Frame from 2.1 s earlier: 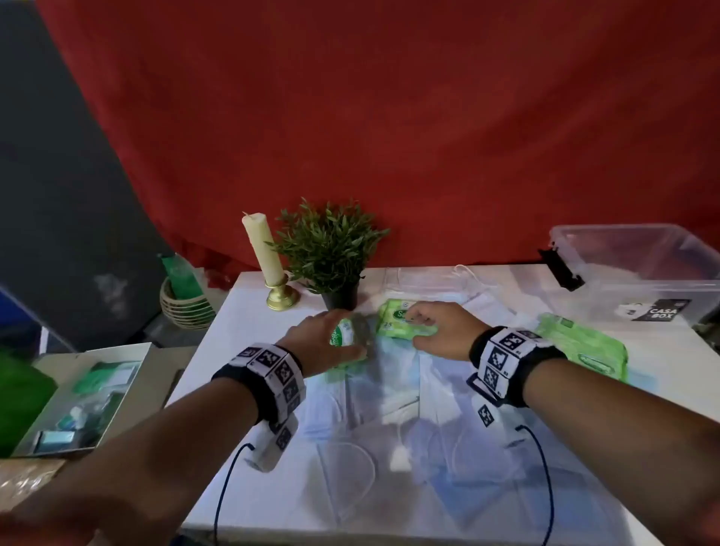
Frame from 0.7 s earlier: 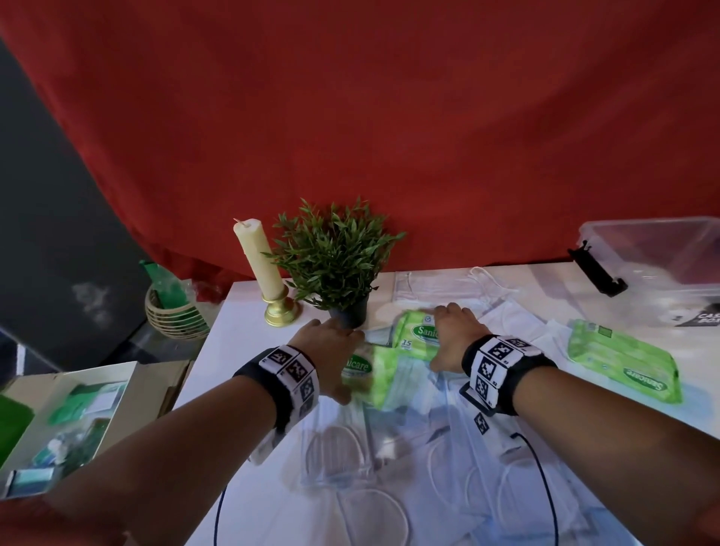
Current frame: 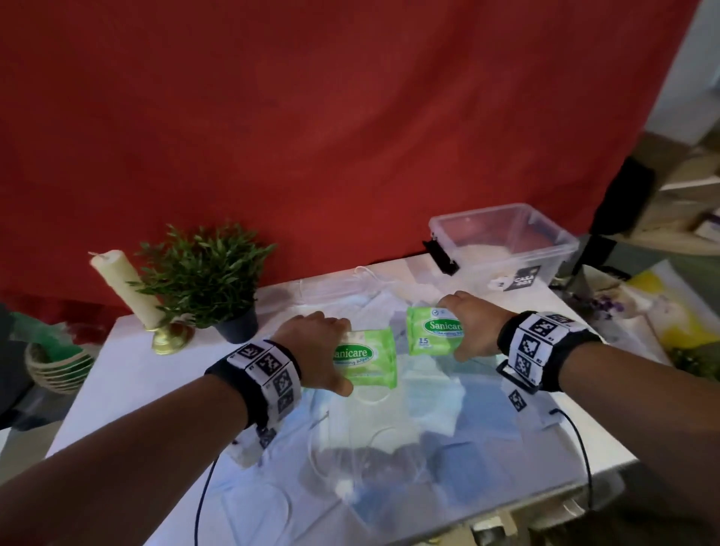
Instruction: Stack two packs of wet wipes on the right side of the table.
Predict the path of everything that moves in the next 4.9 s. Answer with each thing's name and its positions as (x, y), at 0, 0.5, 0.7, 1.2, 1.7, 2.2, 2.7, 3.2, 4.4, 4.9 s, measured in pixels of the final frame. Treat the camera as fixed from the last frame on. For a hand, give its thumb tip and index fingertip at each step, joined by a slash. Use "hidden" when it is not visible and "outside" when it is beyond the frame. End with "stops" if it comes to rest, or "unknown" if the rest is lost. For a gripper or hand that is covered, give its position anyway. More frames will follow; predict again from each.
green wet wipes pack: (362, 358) (447, 336) (466, 339) (513, 364) (524, 374) (520, 378) (520, 378) (520, 378) hidden hidden
green wet wipes pack: (436, 330) (504, 376) (505, 382) (548, 392) hidden hidden hidden hidden hidden hidden
green wet wipes pack: (469, 320) (469, 320) (469, 320) (469, 320) (469, 320) (474, 329) (474, 322) (477, 303) (504, 362) (501, 369)
left hand: (353, 387)/(346, 339) (448, 370)/(425, 327) (473, 372)/(445, 331) (520, 391)/(487, 344) (541, 382)/(500, 341) (448, 334)/(463, 307) (461, 318)/(462, 305) (476, 293)/(471, 285) (432, 293)/(444, 283) (530, 371)/(470, 349)
right hand: (455, 358)/(438, 310) (532, 397)/(495, 345) (531, 405)/(496, 353) (556, 341)/(531, 315) (525, 332)/(506, 312) (498, 326)/(491, 315) (508, 328)/(490, 310) (511, 295)/(517, 278) (551, 340)/(549, 330) (541, 340)/(557, 336)

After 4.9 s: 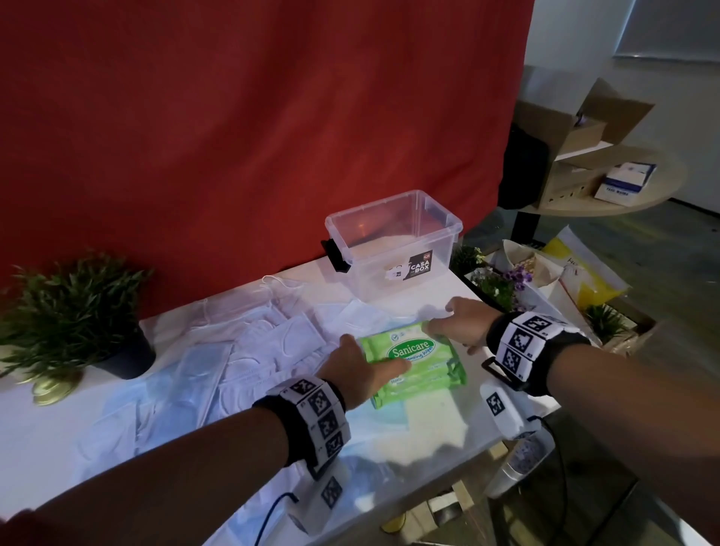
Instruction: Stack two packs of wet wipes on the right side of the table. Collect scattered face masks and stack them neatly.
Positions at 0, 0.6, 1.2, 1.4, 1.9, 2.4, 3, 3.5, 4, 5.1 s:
green wet wipes pack: (411, 358) (440, 343) (445, 341) stops
stack of blue face masks: hidden hidden hidden hidden (178, 390) (180, 396) (62, 458) outside outside (49, 479)
blue face mask: hidden hidden hidden hidden hidden hidden hidden (88, 481) (105, 472) (109, 447)
left hand: (409, 361)/(362, 347) (431, 379)/(370, 314) (192, 392)/(188, 382) (153, 410)/(146, 404) (144, 419)/(141, 424) (146, 418)/(144, 402) (55, 438)/(72, 458) outside outside (26, 463)/(51, 463)
right hand: (424, 328)/(443, 320) (438, 313)/(447, 320) (321, 318)/(335, 313) (235, 366)/(251, 377) (190, 389)/(212, 385) (194, 375)/(209, 375) (75, 430)/(82, 438) (97, 471)/(111, 467) (126, 455)/(138, 440) (79, 421)/(98, 424)

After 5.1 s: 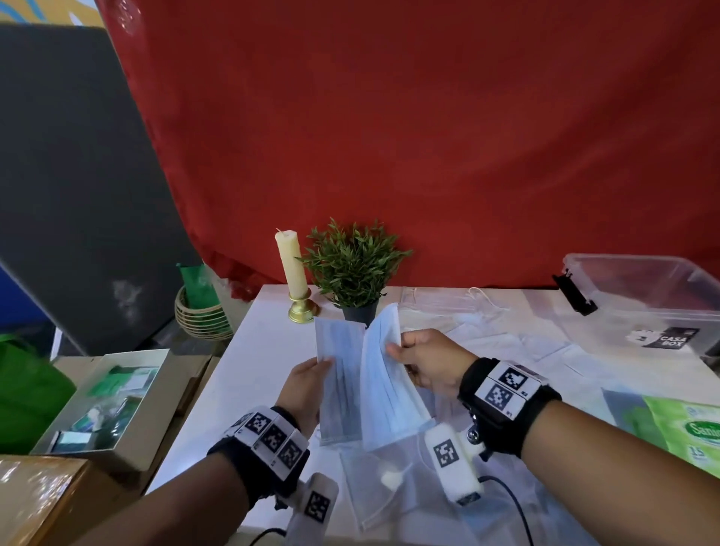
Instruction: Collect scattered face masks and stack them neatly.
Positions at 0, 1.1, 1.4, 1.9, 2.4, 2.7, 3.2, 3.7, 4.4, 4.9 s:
stack of blue face masks: (341, 381) (295, 394) (273, 406) (268, 408) (283, 406) (283, 406) (356, 424) (381, 390) (349, 403) (386, 416)
blue face mask: hidden (335, 396) (335, 396) (335, 396) (323, 417) (324, 392) (340, 345) (392, 382) hidden hidden
left hand: (330, 362)/(344, 370) (278, 374)/(287, 379) (255, 389)/(265, 400) (252, 392)/(262, 401) (262, 393)/(272, 405) (268, 387)/(278, 399) (340, 374)/(349, 377) (368, 372)/(379, 378) (338, 388)/(341, 400) (375, 402)/(378, 413)
right hand: (380, 350)/(380, 357) (364, 366)/(371, 375) (338, 378)/(348, 366) (323, 399)/(329, 398) (331, 403)/(335, 394) (344, 385)/(347, 369) (371, 342)/(365, 337) (405, 368)/(392, 365) (471, 395)/(464, 384) (479, 401)/(480, 382)

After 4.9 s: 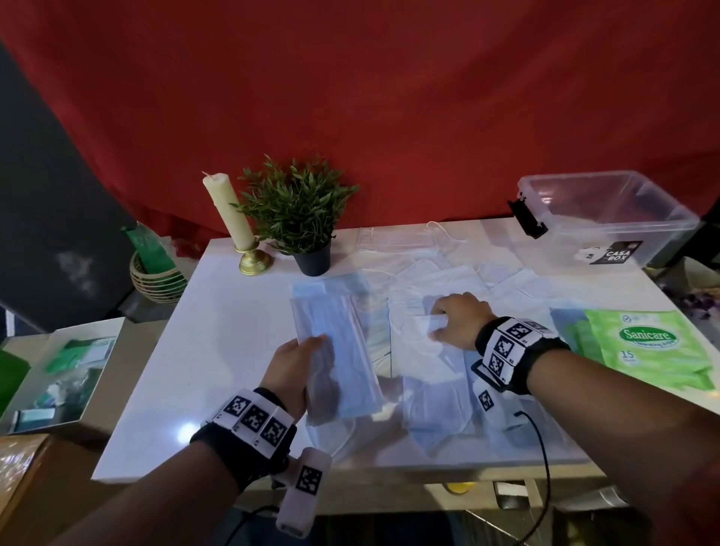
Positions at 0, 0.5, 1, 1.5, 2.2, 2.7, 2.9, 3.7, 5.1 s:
stack of blue face masks: (336, 357) (358, 363) (366, 346) (358, 349) (343, 362) (372, 363) (375, 356) (372, 346) (359, 342)
blue face mask: (422, 343) (407, 296) (366, 329) hidden hidden hidden hidden hidden hidden
blue face mask: hidden hidden (438, 297) (438, 297) (415, 312) (410, 308) (395, 343) (370, 333) hidden
blue face mask: hidden hidden hidden hidden hidden hidden hidden (440, 294) (419, 324)
left hand: (325, 345)/(328, 356) (341, 348)/(343, 360) (356, 316)/(370, 328) (345, 332)/(354, 344) (329, 348)/(327, 364) (351, 338)/(355, 351) (355, 328)/(365, 338) (355, 324)/(370, 337) (332, 327)/(334, 339)
right hand: (432, 333)/(434, 315) (411, 234)/(410, 233) (384, 365)/(376, 368) (373, 395)/(369, 368) (432, 300)/(434, 288) (412, 259)/(409, 264) (408, 324)/(409, 323) (402, 364)/(417, 359) (437, 312)/(450, 314)

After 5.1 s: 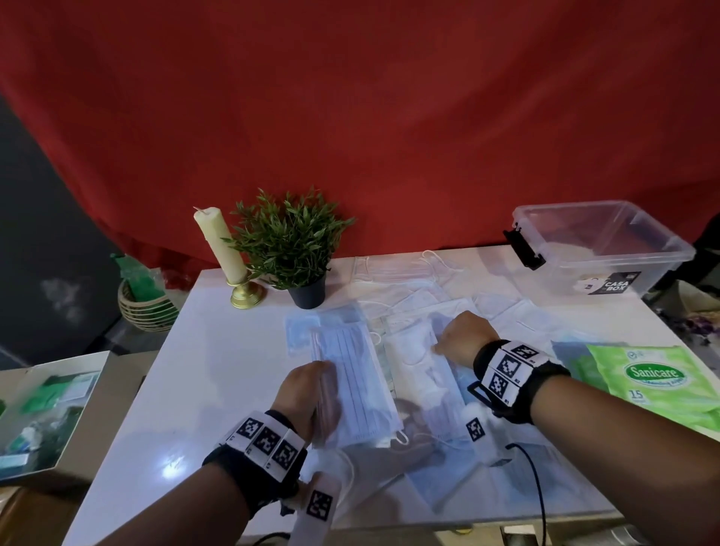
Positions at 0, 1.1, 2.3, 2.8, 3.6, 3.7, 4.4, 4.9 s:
stack of blue face masks: (357, 384) (385, 391) (414, 394) (405, 396) (403, 371) (394, 368) (386, 373) (391, 371)
blue face mask: (419, 360) (387, 385) hidden hidden hidden hidden hidden hidden
blue face mask: hidden (545, 386) (526, 411) (499, 375) hidden hidden hidden hidden
blue face mask: hidden hidden hidden hidden hidden (458, 334) (426, 301) (391, 346)
left hand: (328, 368)/(330, 382) (374, 364)/(384, 374) (411, 376)/(411, 383) (391, 372)/(395, 387) (394, 361)/(396, 367) (387, 359)/(387, 366) (365, 356)/(372, 361) (375, 357)/(383, 363)
right hand: (436, 348)/(450, 350) (431, 403)/(416, 400) (523, 378)/(509, 368) (482, 324)/(481, 323) (444, 334)/(444, 342) (463, 324)/(460, 327) (456, 282)/(461, 287) (403, 382)/(409, 392)

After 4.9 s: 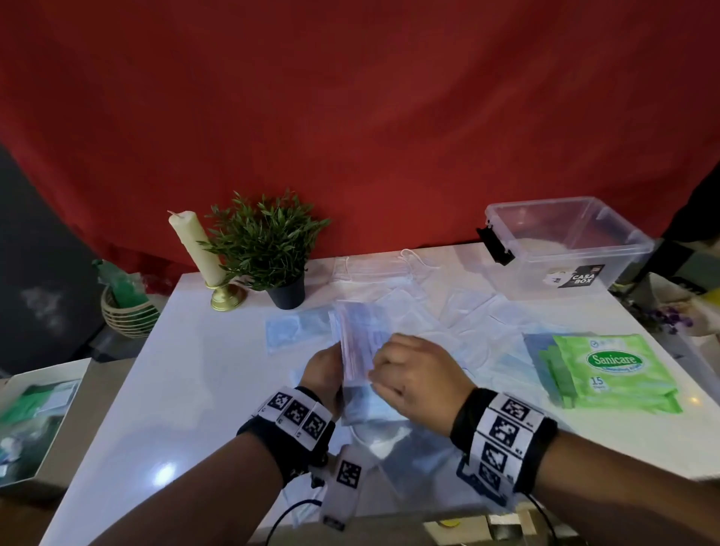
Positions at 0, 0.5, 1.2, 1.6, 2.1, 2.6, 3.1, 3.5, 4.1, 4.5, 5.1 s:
stack of blue face masks: (366, 366) (361, 367) (345, 375) (375, 384) (364, 371) (375, 373) (378, 365) (373, 361) (378, 361) (371, 321) (383, 371)
blue face mask: (411, 315) (411, 315) (414, 324) (371, 336) (362, 353) hidden hidden hidden hidden hidden hidden
blue face mask: (495, 326) (495, 326) (495, 326) (495, 326) (495, 326) (495, 326) (495, 326) (468, 328) (416, 302) (349, 330) hidden
left hand: (350, 353)/(357, 358) (367, 351)/(364, 372) (333, 364)/(337, 371) (346, 365)/(349, 379) (345, 354)/(365, 369) (366, 352)/(375, 367) (374, 355)/(377, 362) (363, 347)/(367, 355) (356, 330)/(365, 341) (360, 330)/(376, 347) (376, 350)/(372, 368)
right hand: (373, 376)/(380, 386) (367, 402)/(367, 394) (440, 333)/(445, 337) (395, 353)/(393, 350) (377, 417)/(375, 418) (383, 340)/(395, 373) (491, 334)/(506, 342) (495, 342)/(501, 347) (445, 307)/(444, 314) (365, 335)/(377, 354) (420, 360)/(423, 377)

